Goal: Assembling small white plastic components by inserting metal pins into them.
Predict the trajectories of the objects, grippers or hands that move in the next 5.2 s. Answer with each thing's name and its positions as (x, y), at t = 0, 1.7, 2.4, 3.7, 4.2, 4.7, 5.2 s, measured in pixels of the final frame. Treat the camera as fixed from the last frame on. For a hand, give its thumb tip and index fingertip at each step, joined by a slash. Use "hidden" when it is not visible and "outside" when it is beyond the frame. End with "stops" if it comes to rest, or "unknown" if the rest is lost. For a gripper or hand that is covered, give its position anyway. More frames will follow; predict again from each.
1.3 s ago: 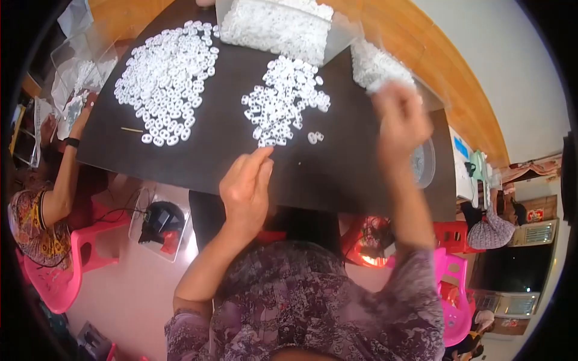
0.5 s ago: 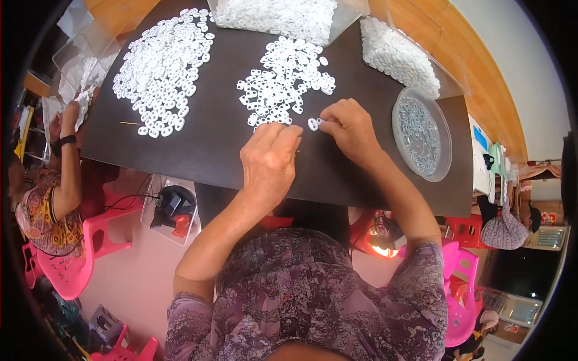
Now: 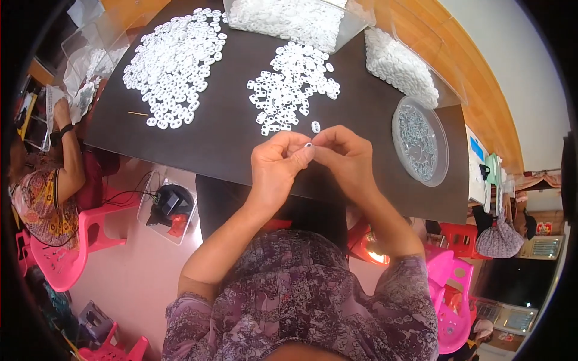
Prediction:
white rectangular two-hole plastic insert: (308, 145) hidden (272, 145) (255, 152) (252, 155) (254, 154) (257, 152)
left hand: (312, 148)/(309, 146) (289, 158)/(293, 153) (269, 146)/(274, 142) (254, 157)/(253, 152) (251, 157)/(252, 153) (253, 154)/(259, 148) (255, 154)/(261, 148)
right hand: (312, 152)/(313, 147) (278, 105)/(281, 107) (291, 129)/(291, 125) (264, 153)/(264, 143) (261, 152)/(260, 150) (321, 127)/(320, 123) (319, 125)/(323, 122)

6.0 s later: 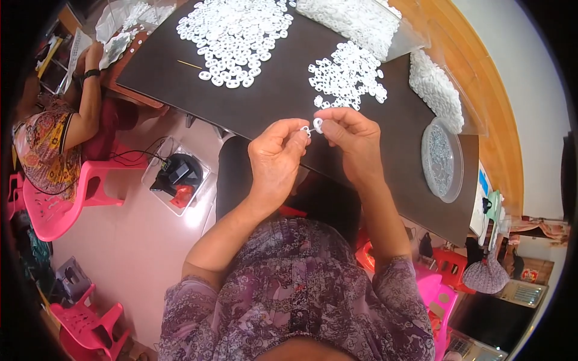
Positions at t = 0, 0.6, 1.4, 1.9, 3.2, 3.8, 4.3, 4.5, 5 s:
white rectangular two-hole plastic insert: (305, 131) (304, 129) (305, 122) (304, 121) (294, 127) (296, 131) (297, 136) (300, 135) (465, 79)
white oval plastic shell: (318, 125) (310, 126) (309, 125) (307, 124) (296, 129) (299, 132) (299, 137) (303, 136) (465, 79)
left hand: (305, 133)/(307, 124) (306, 131)/(307, 120) (301, 126)/(305, 115) (298, 123)/(302, 115) (288, 130)/(294, 118) (289, 132)/(292, 122) (289, 134)/(292, 130) (295, 135)/(297, 130) (300, 108)/(306, 99)
right hand: (324, 124)/(320, 115) (318, 128)/(315, 118) (312, 134)/(311, 117) (307, 135)/(313, 115) (300, 136)/(301, 121) (297, 138)/(302, 124) (297, 139)/(302, 128) (304, 138)/(307, 130) (467, 83)/(470, 78)

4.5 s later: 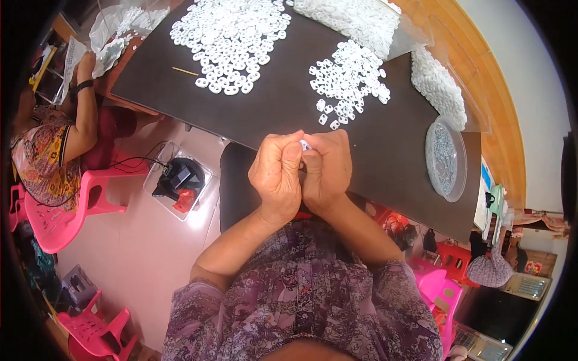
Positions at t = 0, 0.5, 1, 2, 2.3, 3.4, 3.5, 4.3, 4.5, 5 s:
white rectangular two-hole plastic insert: (303, 143) (469, 78) hidden hidden hidden hidden hidden hidden hidden hidden
white oval plastic shell: (306, 145) (469, 78) hidden hidden hidden hidden hidden hidden hidden hidden
white rectangular two-hole plastic insert: hidden hidden hidden hidden hidden hidden hidden hidden (352, 144) (340, 151)
left hand: (298, 144)/(300, 138) (302, 113)/(308, 105) (305, 104)/(316, 97) (340, 176)/(355, 145) (351, 176)/(366, 142) (348, 161)/(357, 146) (350, 164)/(358, 150) (352, 143)/(353, 143) (352, 146)/(353, 144) (340, 157)/(340, 152)
right hand: (307, 147)/(310, 138) (471, 83)/(474, 77) (466, 61)/(464, 59) (366, 89)/(364, 83) (395, 95)/(392, 88) (379, 120)/(380, 115) (378, 119)/(379, 115) (360, 148)/(361, 142) (359, 148)/(361, 140) (380, 150)/(381, 143)

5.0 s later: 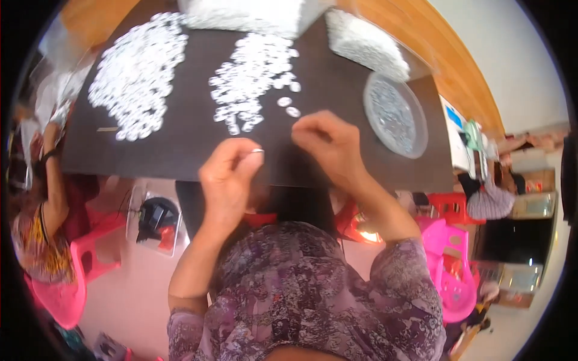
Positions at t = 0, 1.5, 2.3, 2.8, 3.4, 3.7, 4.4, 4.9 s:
white rectangular two-hole plastic insert: (257, 151) (272, 154) (278, 153) (279, 155) (278, 154) (273, 150) (267, 142) (261, 142)
left hand: (259, 157)/(257, 152) (273, 159)/(272, 155) (279, 158)/(277, 154) (279, 160)/(276, 154) (278, 158)/(276, 153) (275, 153)/(275, 150) (267, 144)/(270, 140) (263, 144)/(265, 142)
right hand: (306, 134)/(304, 126) (375, 108)/(378, 109) (316, 109)/(320, 106) (316, 109)/(312, 102) (317, 105)/(317, 105) (325, 102)/(328, 101) (279, 142)/(278, 133) (278, 144)/(276, 135)

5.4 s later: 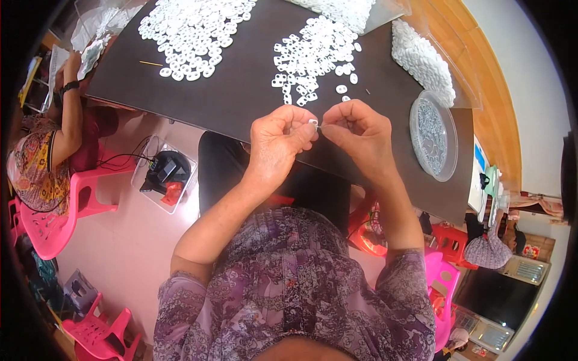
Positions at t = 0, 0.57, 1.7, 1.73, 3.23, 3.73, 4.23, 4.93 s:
white rectangular two-hole plastic insert: (313, 122) (313, 123) (310, 115) (310, 116) (305, 108) (299, 112) (294, 113) (297, 119)
small metal pin: (319, 126) (318, 125) (319, 118) (319, 120) (314, 111) hidden hidden hidden
left hand: (312, 125)/(315, 124) (311, 128)/(311, 126) (309, 115)/(312, 113) (309, 115)/(311, 113) (306, 112)/(309, 107) (299, 114)/(302, 110) (293, 115)/(297, 110) (298, 122)/(301, 118)
right hand: (326, 129)/(328, 118) (322, 128)/(323, 118) (379, 84)/(382, 87) (378, 86)/(381, 89) (322, 112)/(320, 111) (311, 114)/(310, 116) (309, 111)/(305, 115) (311, 120)/(308, 124)

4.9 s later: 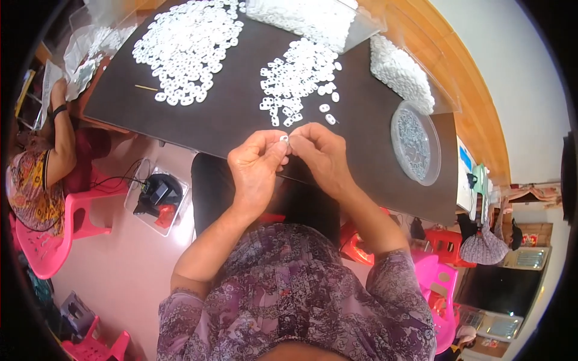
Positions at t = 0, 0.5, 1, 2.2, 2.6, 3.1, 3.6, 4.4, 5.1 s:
white rectangular two-hole plastic insert: (284, 139) (297, 139) (297, 136) (267, 149) (272, 144) (276, 154) stops
white oval plastic shell: (335, 97) (338, 106) (342, 117) (289, 143) (298, 137) (290, 145) (285, 146) (280, 152) (280, 156)
small metal pin: hidden (305, 141) (305, 138) (276, 148) (281, 144) (283, 152) (278, 154) hidden hidden
left hand: (284, 141)/(287, 138) (296, 142)/(298, 136) (296, 139)/(298, 133) (266, 152)/(268, 139) (273, 148)/(274, 135) (276, 156)/(278, 147) (273, 158)/(274, 150) (275, 156)/(274, 139) (270, 158)/(273, 146)
right hand: (296, 138)/(294, 142) (336, 95)/(344, 99) (345, 115)/(342, 107) (293, 144)/(286, 134) (305, 139)/(300, 128) (298, 147)/(293, 137) (293, 149)/(289, 140) (286, 159)/(282, 145) (281, 161)/(280, 146)

